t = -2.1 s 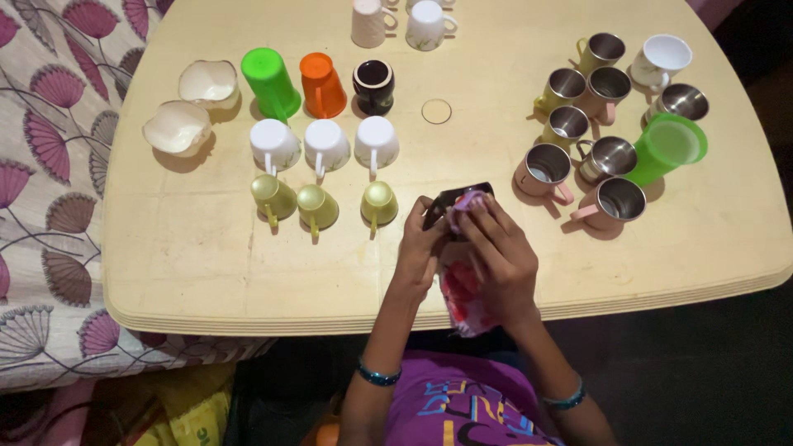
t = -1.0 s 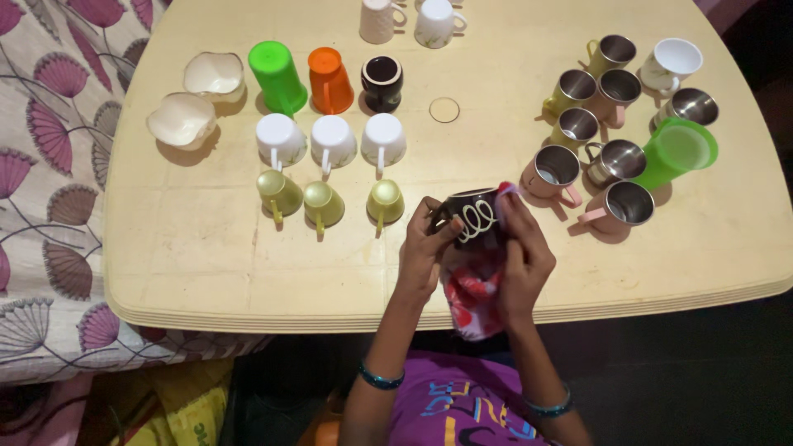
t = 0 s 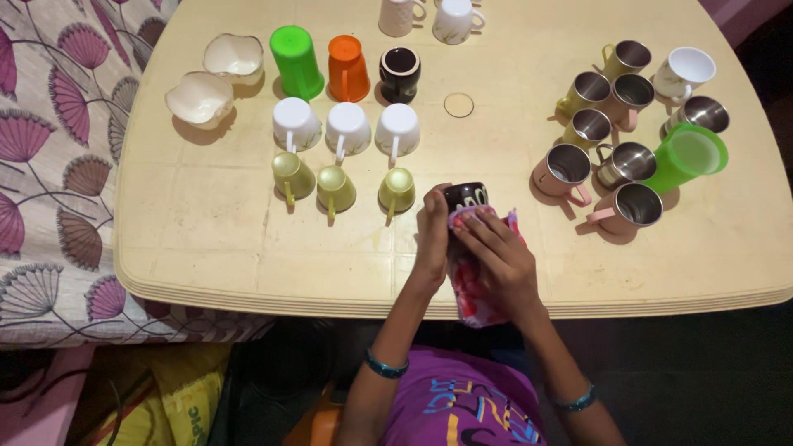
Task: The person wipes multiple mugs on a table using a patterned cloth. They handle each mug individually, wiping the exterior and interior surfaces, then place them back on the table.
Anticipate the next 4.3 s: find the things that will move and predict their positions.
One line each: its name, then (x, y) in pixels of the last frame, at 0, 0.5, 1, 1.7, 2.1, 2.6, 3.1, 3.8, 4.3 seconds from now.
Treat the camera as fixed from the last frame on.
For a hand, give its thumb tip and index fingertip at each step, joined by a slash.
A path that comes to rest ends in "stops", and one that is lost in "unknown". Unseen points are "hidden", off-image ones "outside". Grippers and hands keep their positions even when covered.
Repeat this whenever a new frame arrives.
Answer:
black mug with white swirls: (467, 206) (466, 229) (466, 215) (460, 223) (465, 205) (474, 207) (492, 222) (517, 222) (520, 231)
pink cloth with red flowers: (475, 275) (476, 283) (475, 280) (470, 281) (472, 280) (499, 265) (484, 302) (493, 296) (492, 305)
left hand: (435, 191)/(454, 186) (445, 197)/(462, 192) (450, 196)/(459, 194) (439, 200)/(454, 197) (426, 195)/(449, 183) (439, 209)/(477, 206) (463, 221)/(480, 205) (511, 251)/(480, 224) (502, 259)/(510, 248)
right hand: (473, 247)/(459, 226) (494, 239)/(467, 205) (505, 238)/(481, 202) (492, 240)/(463, 208) (498, 242)/(496, 195) (464, 275)/(461, 252) (490, 256)/(495, 238) (556, 228)/(525, 213) (556, 237)/(524, 223)

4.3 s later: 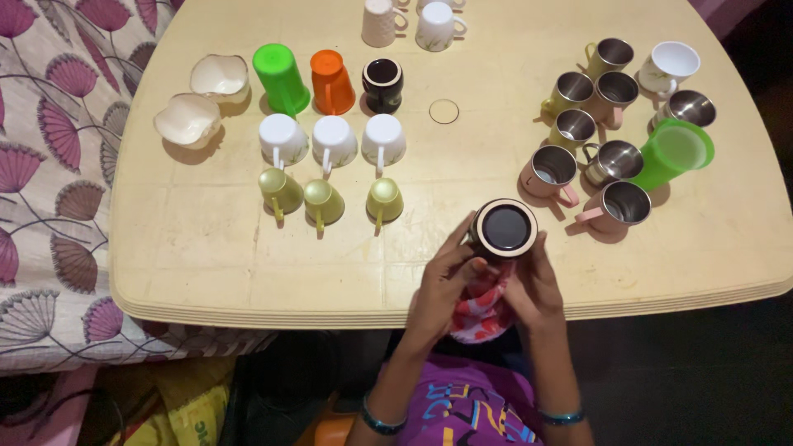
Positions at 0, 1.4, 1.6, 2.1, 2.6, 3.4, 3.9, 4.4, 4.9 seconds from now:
black mug with white swirls: (503, 230) (469, 230) (480, 242) (471, 229) (461, 246) (493, 229) (505, 236) (492, 273) (463, 265)
pink cloth with red flowers: (481, 305) (492, 294) (490, 298) (507, 282) (510, 304) (499, 296) (495, 300) (495, 320) (514, 226)
left hand: (483, 259)/(492, 247) (461, 257)/(462, 257) (473, 268)/(473, 269) (478, 266)/(470, 257) (487, 274)/(484, 256) (484, 265)/(471, 247) (492, 262)/(468, 224) (516, 302)/(483, 231) (485, 283)/(464, 225)
right hand: (541, 234)/(509, 221) (503, 264)/(493, 241) (516, 244)/(505, 216) (560, 263)/(569, 248) (468, 237)/(459, 222) (535, 219)/(493, 207) (529, 250)/(529, 220) (542, 254)/(514, 239) (465, 282)/(475, 248)

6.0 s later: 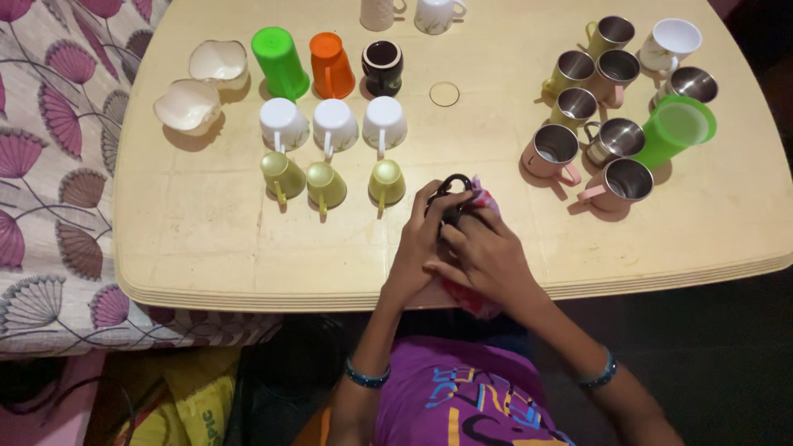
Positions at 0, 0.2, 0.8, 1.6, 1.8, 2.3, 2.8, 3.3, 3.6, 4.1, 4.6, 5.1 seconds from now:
black mug with white swirls: (452, 213) (457, 199) (493, 99) (516, 90) stops
black mug with white swirls: (383, 67) (383, 67) (383, 67) (383, 67) (383, 67) (393, 40) (467, 98) (435, 128) (434, 131) (460, 129) (450, 138) (478, 136)
pink cloth with red flowers: (468, 287) (468, 287) (486, 251) (486, 251) (485, 249) (485, 247) (556, 144) (456, 100) (466, 167) (465, 181) (470, 185) (471, 202)
left hand: (460, 238)/(465, 191) (463, 228)/(470, 179) (507, 128)/(481, 75) (520, 111)/(494, 50) (435, 64)/(421, 16) (402, 56)/(384, 13) (432, 79)/(466, 90) (424, 101)/(450, 108) (422, 108)/(443, 112) (459, 125)/(458, 105) (450, 108)/(474, 120) (476, 115)/(480, 112)
right hand: (430, 263)/(448, 233) (436, 254)/(448, 223) (540, 192)/(537, 200) (511, 219)/(539, 199) (511, 208)/(540, 186) (510, 205)/(512, 189) (597, 104)/(622, 92) (459, 146)/(452, 95) (460, 144)/(452, 121) (476, 159)/(465, 140) (481, 170)/(474, 153) (478, 176)/(482, 153)

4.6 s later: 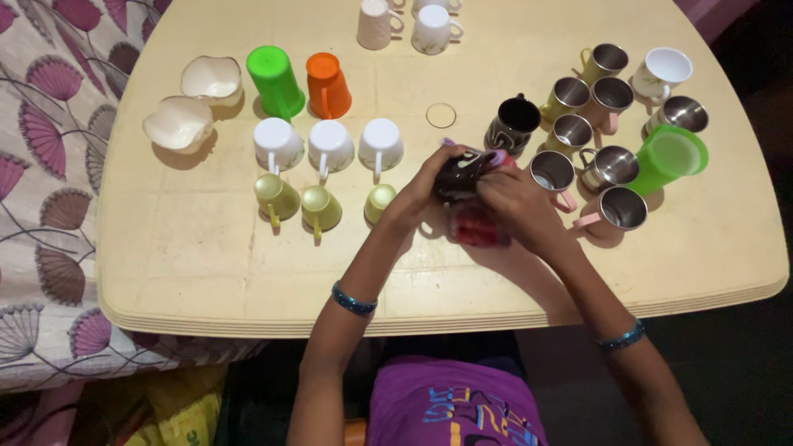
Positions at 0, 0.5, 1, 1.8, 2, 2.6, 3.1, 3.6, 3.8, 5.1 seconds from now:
black mug with white swirls: (461, 177) (489, 175) (492, 179) (480, 185) (505, 171) (475, 175) (491, 184) (475, 192) (486, 183) (480, 154)
pink cloth with red flowers: (478, 219) (478, 236) (500, 216) (497, 227) (493, 238) (492, 222) (467, 259) (459, 256) (476, 244) (491, 200)
left hand: (458, 144)/(482, 155) (484, 151)/(488, 147) (479, 149)/(485, 155) (478, 150)/(490, 170) (508, 176)/(495, 133) (473, 143)/(484, 172) (490, 169)/(504, 147) (487, 165)/(494, 167) (477, 151)/(499, 154) (447, 139)/(461, 136)
right hand: (489, 204)/(482, 187) (486, 210)/(489, 187) (486, 222)/(489, 204) (507, 209)/(501, 192) (518, 178)/(507, 184) (495, 207)/(494, 198) (498, 202)/(495, 187) (477, 231)/(477, 211) (502, 209)/(510, 189) (489, 226)/(480, 196)

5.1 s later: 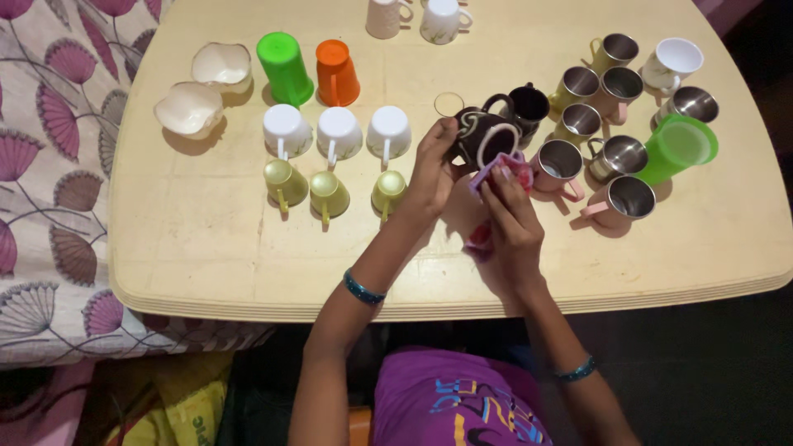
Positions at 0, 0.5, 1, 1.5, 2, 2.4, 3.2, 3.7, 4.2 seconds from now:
black mug with white swirls: (486, 139) (480, 144) (486, 146) (486, 151) (486, 154) (476, 154) (505, 168) (485, 162) (471, 190)
pink cloth with red flowers: (496, 186) (496, 159) (510, 152) (503, 187) (507, 207) (497, 196) (499, 214) (509, 165) (510, 178)
left hand: (452, 123)/(465, 121) (453, 130)/(476, 129) (463, 130)/(482, 136) (458, 128)/(480, 130) (453, 128)/(477, 130) (464, 140)/(468, 104) (514, 160)/(510, 131) (470, 131)/(506, 129) (469, 135)/(485, 148)
right hand: (493, 212)/(485, 181) (497, 192)/(485, 160) (505, 175)/(503, 142) (500, 186)/(503, 149) (530, 180)/(538, 150) (507, 182)/(508, 147) (534, 174)/(548, 138) (496, 203)/(490, 182) (512, 206)/(514, 188)

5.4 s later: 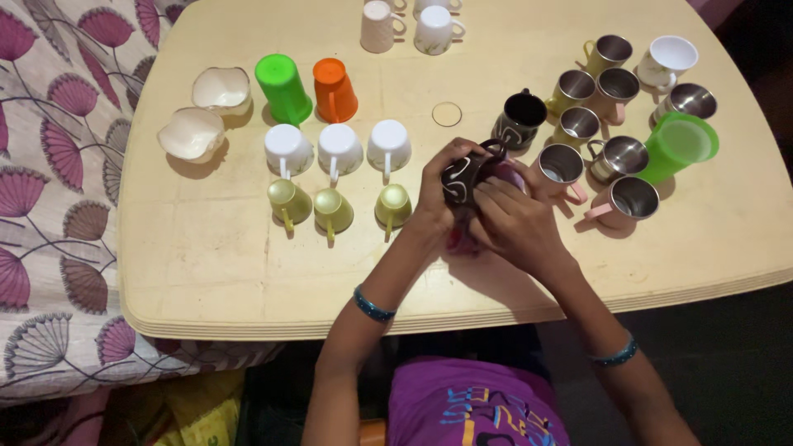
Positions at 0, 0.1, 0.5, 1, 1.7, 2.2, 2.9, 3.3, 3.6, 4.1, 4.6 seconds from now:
black mug with white swirls: (468, 180) (470, 181) (475, 187) (516, 183) (523, 161) (494, 178) (490, 163) (498, 167) (508, 166) (533, 161) (550, 186)
pink cloth with red flowers: (477, 218) (473, 229) (494, 225) (507, 235) (505, 242) (486, 243) (480, 232) (483, 237) (488, 234) (511, 236) (509, 238)
left hand: (464, 148)/(475, 152) (467, 151)/(478, 155) (477, 155)/(485, 161) (484, 159)/(502, 153) (497, 163)/(511, 157) (479, 161)/(498, 158) (466, 150)/(485, 146) (474, 158)/(492, 154) (481, 157)/(501, 159) (488, 166)/(514, 164) (507, 171)/(527, 173)
right hand: (474, 215)/(476, 194) (473, 218)/(478, 204) (480, 241)/(487, 208) (540, 200)/(536, 178) (559, 176)/(539, 162) (500, 209)/(518, 171) (476, 213)/(484, 179) (494, 207)/(496, 190) (496, 213)/(508, 182) (541, 206)/(541, 174) (606, 165)/(580, 141)

